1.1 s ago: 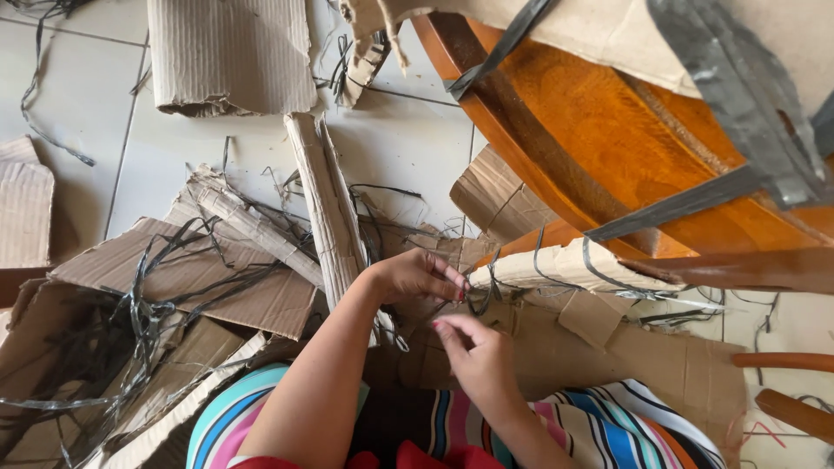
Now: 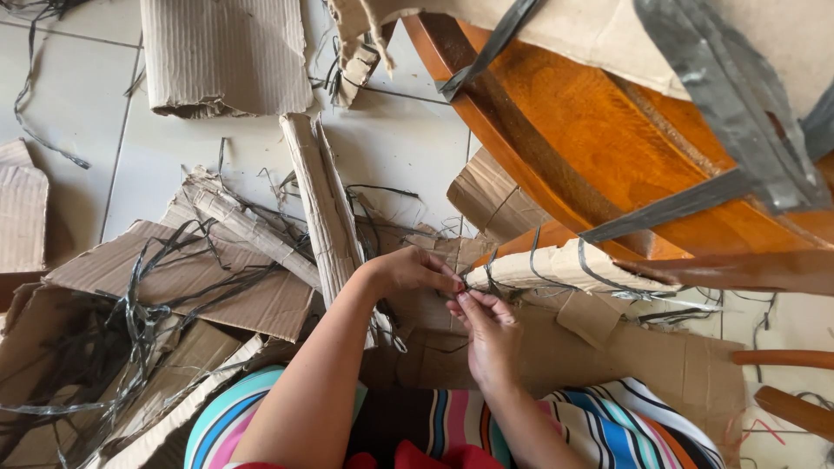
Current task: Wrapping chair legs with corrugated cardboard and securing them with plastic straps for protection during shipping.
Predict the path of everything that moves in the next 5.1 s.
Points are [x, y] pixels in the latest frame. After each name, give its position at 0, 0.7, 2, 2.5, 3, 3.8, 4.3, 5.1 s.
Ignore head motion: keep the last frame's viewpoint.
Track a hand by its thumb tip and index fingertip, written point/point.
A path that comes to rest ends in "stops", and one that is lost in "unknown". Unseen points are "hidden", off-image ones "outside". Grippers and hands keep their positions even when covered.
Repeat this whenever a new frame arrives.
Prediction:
black plastic tie strap: [472, 287] [467, 287] [472, 288] [459, 292] [446, 299] [420, 283] [483, 296] [472, 288]
left hand: [458, 286]/[460, 286] [450, 287]/[456, 286] [444, 284]/[452, 280] [413, 245]/[427, 246] [360, 237]/[404, 219] [374, 240]/[400, 223] [436, 294]/[454, 268] [456, 289]/[479, 250]
right hand: [464, 301]/[467, 292] [467, 298]/[476, 302] [476, 308]/[484, 320] [440, 337]/[440, 336] [404, 311]/[397, 308] [428, 301]/[417, 301] [514, 329]/[497, 351] [466, 299]/[478, 283]

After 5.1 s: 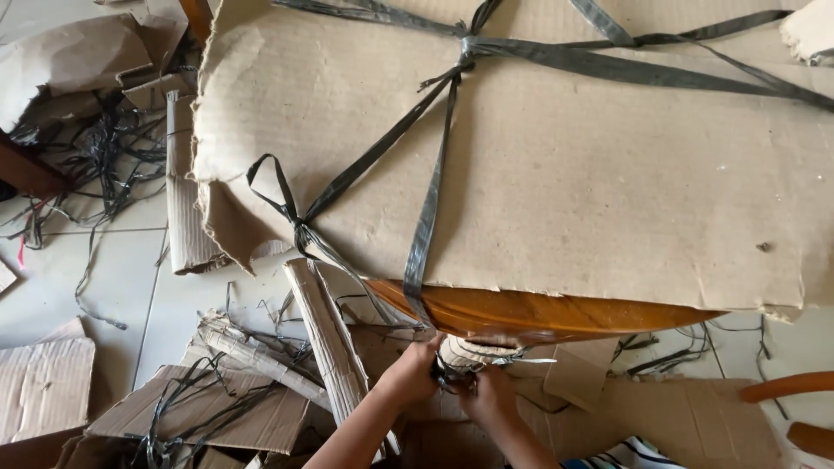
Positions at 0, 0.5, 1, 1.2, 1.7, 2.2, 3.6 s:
black plastic tie strap: [451, 371] [466, 358] [478, 335] [483, 320] [498, 295] [516, 265] [514, 244]
left hand: [435, 375]/[449, 334] [456, 362]/[469, 335] [466, 342]/[482, 310] [468, 331]/[482, 302] [490, 302]/[497, 273] [505, 275]/[511, 243] [448, 287]/[437, 268]
right hand: [448, 383]/[458, 365] [471, 369]/[480, 364] [480, 346]/[485, 331] [480, 333]/[488, 320] [497, 310]/[506, 295] [522, 279]/[523, 262] [517, 248]/[533, 240]

